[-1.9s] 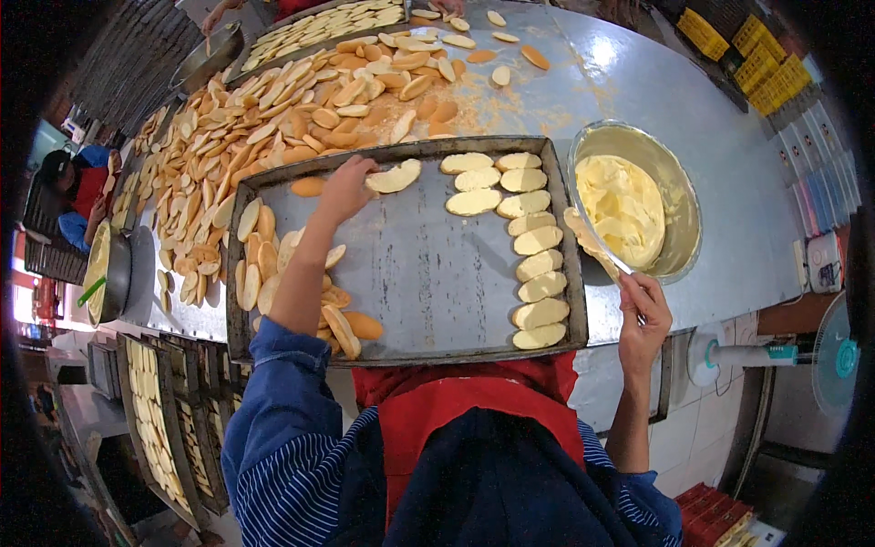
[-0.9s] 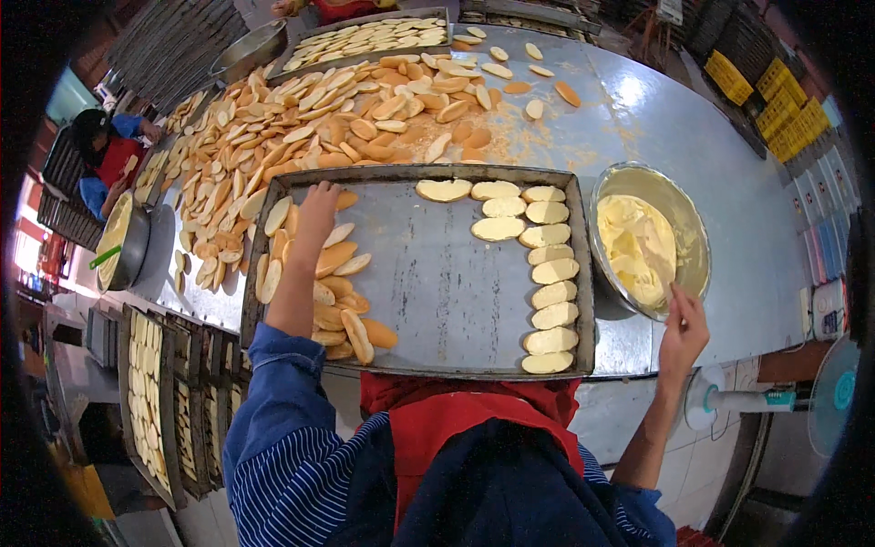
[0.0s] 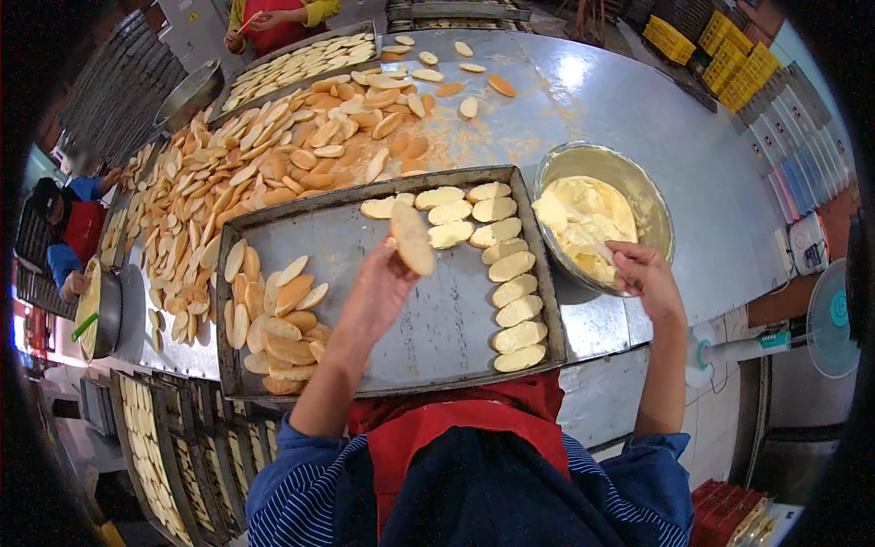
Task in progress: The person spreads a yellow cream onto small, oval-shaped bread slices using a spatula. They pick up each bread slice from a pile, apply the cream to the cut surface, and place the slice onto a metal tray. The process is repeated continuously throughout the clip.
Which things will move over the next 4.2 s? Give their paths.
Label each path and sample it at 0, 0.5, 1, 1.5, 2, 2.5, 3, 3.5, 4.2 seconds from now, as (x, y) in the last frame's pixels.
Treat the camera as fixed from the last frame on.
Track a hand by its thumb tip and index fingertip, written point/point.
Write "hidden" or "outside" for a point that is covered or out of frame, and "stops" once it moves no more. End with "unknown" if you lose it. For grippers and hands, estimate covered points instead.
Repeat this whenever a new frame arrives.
cream-coated spatula: (580, 232) (483, 256) (489, 264) (487, 230) (468, 252) (470, 229) (494, 224) (544, 235) (609, 245)
oval bread slice: (412, 238) (450, 240) (438, 239) (455, 261) (437, 278) (430, 278) (419, 273) (396, 230) (400, 221)
left hand: (392, 239)/(410, 228) (430, 246)/(451, 236) (417, 242)/(435, 228) (437, 258)/(445, 236) (420, 271)/(443, 251) (407, 270)/(437, 261) (400, 269)/(426, 253) (400, 245)/(389, 219) (313, 246)/(306, 241)
right hand: (614, 256)/(603, 247) (538, 306)/(518, 276) (563, 309)/(537, 280) (546, 276)/(523, 251) (533, 294)/(507, 267) (528, 276)/(506, 249) (550, 271)/(529, 242) (586, 291)/(576, 258) (624, 258)/(611, 245)

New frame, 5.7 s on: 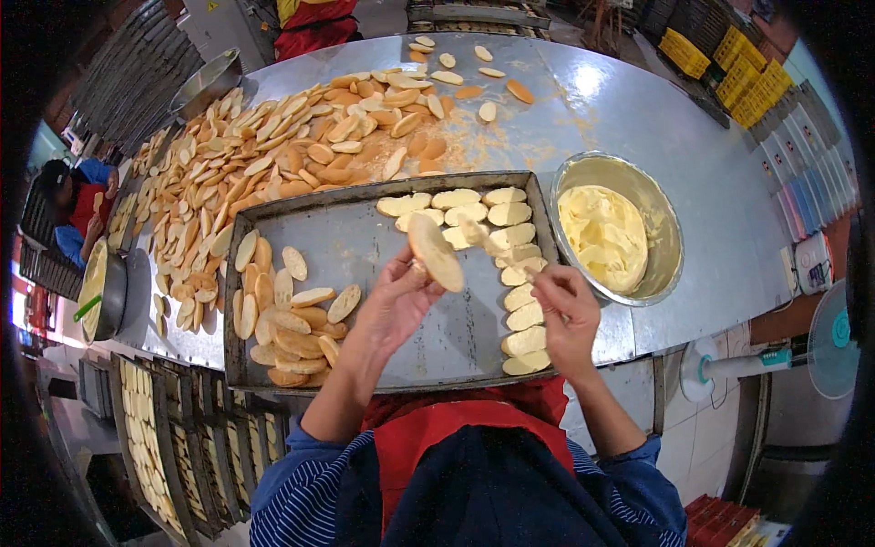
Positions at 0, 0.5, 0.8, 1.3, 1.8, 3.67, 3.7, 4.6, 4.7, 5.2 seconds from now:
cream-coated spatula: (495, 249) (476, 281) (475, 281) (482, 237) (493, 235) (617, 248) (619, 249) (608, 259) (614, 256) (532, 250)
oval bread slice: (435, 253) (419, 245) (425, 245) (451, 269) (458, 276) (471, 252) stops
oval bread slice: (313, 297) (313, 297) (313, 297) (313, 297) (313, 297) (313, 297) (316, 295) (396, 254) (415, 258) (456, 256)
left hand: (422, 266)/(431, 238) (407, 257)/(416, 237) (409, 256)/(413, 229) (432, 275)/(437, 246) (436, 280)/(447, 252) (371, 272)/(362, 260) (349, 279)/(342, 266) (370, 254)/(395, 250) (389, 258)/(411, 252) (429, 260)/(446, 248)
right hand: (539, 299)/(531, 271) (551, 317)/(527, 292) (546, 317)/(521, 290) (534, 284)/(514, 255) (541, 291)/(525, 259) (651, 288)/(642, 263) (653, 286)/(643, 263) (637, 274)/(629, 263) (639, 273)/(631, 263) (570, 300)/(564, 274)

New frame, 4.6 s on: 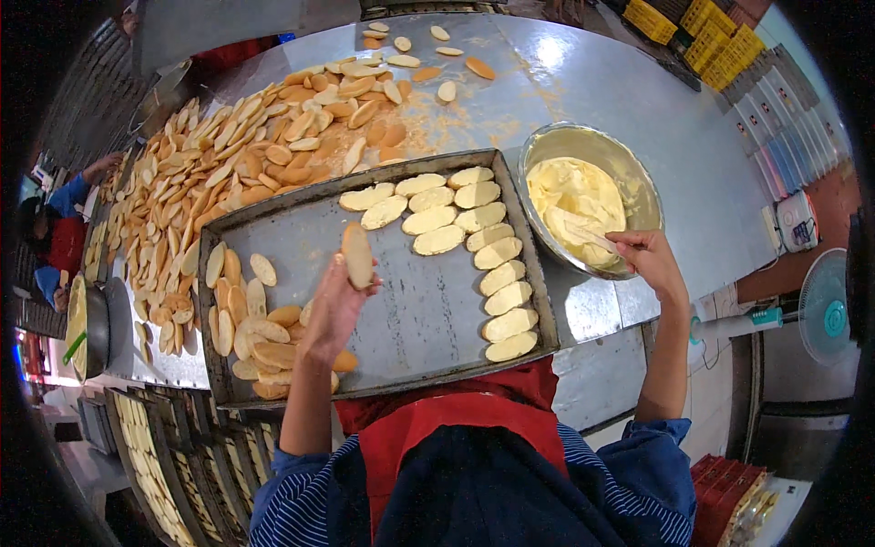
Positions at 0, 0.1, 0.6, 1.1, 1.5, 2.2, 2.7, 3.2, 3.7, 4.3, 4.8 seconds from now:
cream-coated spatula: (585, 232) (591, 229) (502, 232) (460, 270) (478, 278) (479, 215) (562, 236) (577, 226) (583, 221) (506, 251) (450, 275)
oval bread slice: (357, 254) (375, 257) (414, 252) (401, 247) (386, 244) (430, 281) (433, 281) (444, 261) stops
oval bread slice: (309, 312) (309, 312) (309, 312) (309, 312) (309, 312) (309, 312) (309, 312) (309, 312) (308, 307) (405, 267) (417, 267)
left hand: (335, 255)/(361, 246) (354, 256)/(378, 247) (394, 255)/(412, 239) (390, 250)/(391, 230) (380, 246)/(376, 227) (415, 278)/(418, 245) (433, 294)/(413, 275) (439, 274)/(418, 251) (320, 306)/(307, 296) (399, 251)/(422, 238) (401, 265)/(415, 249)
right hand: (617, 245)/(607, 235) (619, 244)/(610, 235) (549, 281)/(538, 255) (540, 310)/(509, 283) (543, 316)/(520, 291) (528, 266)/(509, 235) (582, 290)/(583, 261) (596, 283)/(599, 259) (603, 268)/(604, 245) (533, 294)/(530, 273) (498, 318)/(480, 291)

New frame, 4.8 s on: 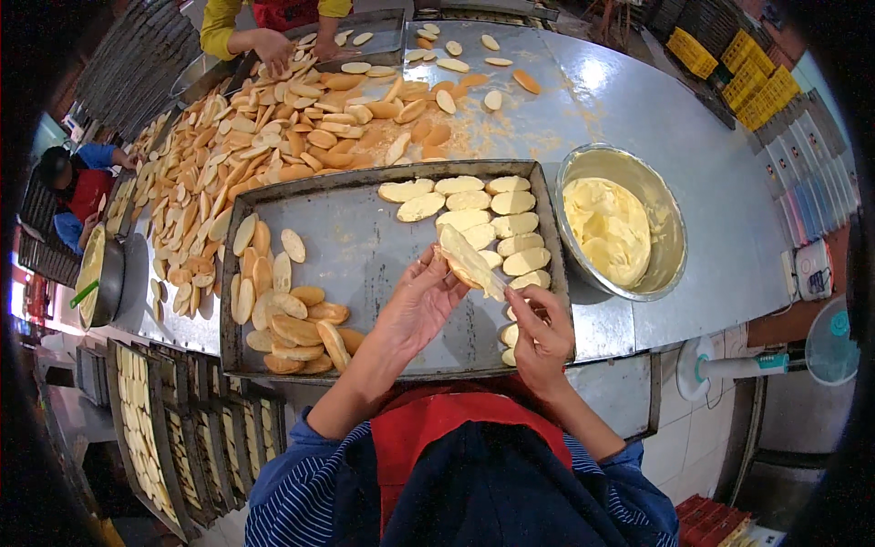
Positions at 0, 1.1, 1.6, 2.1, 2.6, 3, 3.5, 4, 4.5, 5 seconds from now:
cream-coated spatula: (481, 273) (485, 250) (516, 230) (571, 244) (619, 253) (606, 244) (596, 239) (612, 250) (484, 269) (507, 277)
oval bread slice: (459, 256) (458, 274) (435, 266) (411, 231) stops
oval bread slice: (293, 245) (293, 245) (293, 245) (293, 245) (292, 244) (306, 221) (415, 251) (421, 253) (465, 259) (439, 258)
left hand: (437, 256)/(451, 244) (440, 267)/(443, 249) (421, 262)/(425, 244) (405, 247)/(396, 227) (300, 242)/(282, 235) (311, 233)/(301, 224) (386, 241)/(408, 242) (388, 253)/(406, 241) (439, 262)/(454, 245) (422, 257)/(428, 234)
right hand: (521, 322)/(509, 292) (538, 302)/(520, 273) (558, 291)/(544, 257) (599, 308)/(594, 273) (636, 266)/(625, 252) (631, 253)/(622, 246) (613, 242)/(604, 232) (641, 268)/(633, 256) (543, 318)/(528, 289) (569, 320)/(548, 297)

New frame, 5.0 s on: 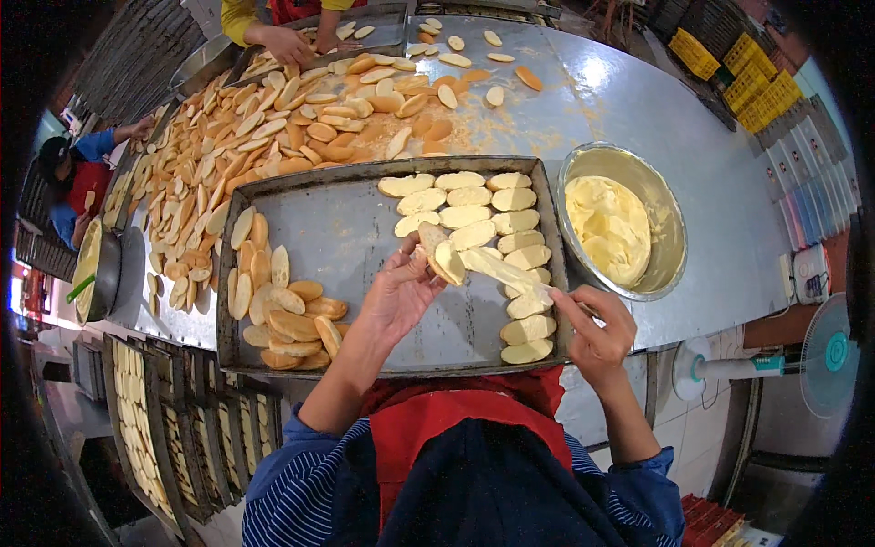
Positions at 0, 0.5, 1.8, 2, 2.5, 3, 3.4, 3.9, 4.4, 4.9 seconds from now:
cream-coated spatula: (509, 275) (489, 264) (613, 251) (628, 253) (615, 253) (558, 246) (521, 255) (472, 278) (475, 305) (493, 229)
oval bread slice: (442, 254) (455, 272) (426, 238) stops
oval bread slice: (279, 265) (279, 265) (279, 265) (283, 264) (294, 262) (419, 256) (439, 260) (438, 260) (428, 253) (449, 275)
left hand: (423, 253)/(429, 230) (435, 268)/(441, 235) (399, 247)/(383, 232) (314, 243)/(301, 234) (294, 267)/(282, 247) (412, 245)/(424, 236) (418, 253)/(440, 244) (415, 261)/(435, 252) (411, 256)/(423, 237) (429, 272)/(439, 245)
right hand: (571, 319)/(550, 296) (548, 304)/(527, 281) (623, 289)/(622, 262) (650, 269)/(642, 252) (632, 260)/(625, 252) (595, 277)/(586, 266) (546, 293)/(542, 275) (531, 326)/(508, 298) (544, 328)/(523, 310) (545, 285)/(527, 257)

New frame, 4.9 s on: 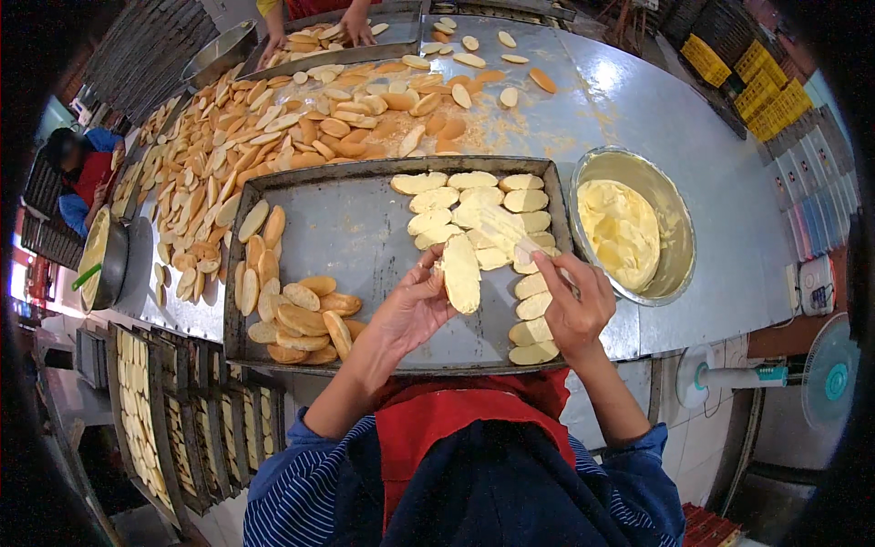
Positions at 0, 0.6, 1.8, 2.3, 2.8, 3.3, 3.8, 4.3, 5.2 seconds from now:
cream-coated spatula: (506, 230) (490, 320) (625, 263) (641, 245) (632, 249) (590, 247) (533, 266) (501, 271) (476, 286)
oval bread slice: (461, 273) (430, 269) (446, 255) stops
oval bread slice: (317, 284) (317, 284) (317, 284) (314, 267) (342, 247) (424, 280) (414, 276) (425, 268) (418, 254)
left hand: (441, 271)/(451, 244) (421, 270)/(417, 250) (314, 288)/(313, 274) (306, 280)/(307, 262) (326, 250)/(321, 234) (415, 279)/(408, 256) (415, 281)/(420, 273) (414, 265)/(435, 251) (405, 256)/(427, 243)
right hand: (556, 287)/(539, 259) (559, 337)/(529, 318) (641, 267)/(631, 260) (666, 267)/(660, 258) (647, 276)/(642, 265) (614, 285)/(611, 271) (566, 304)/(560, 291) (535, 308)/(528, 293) (548, 324)/(522, 298)

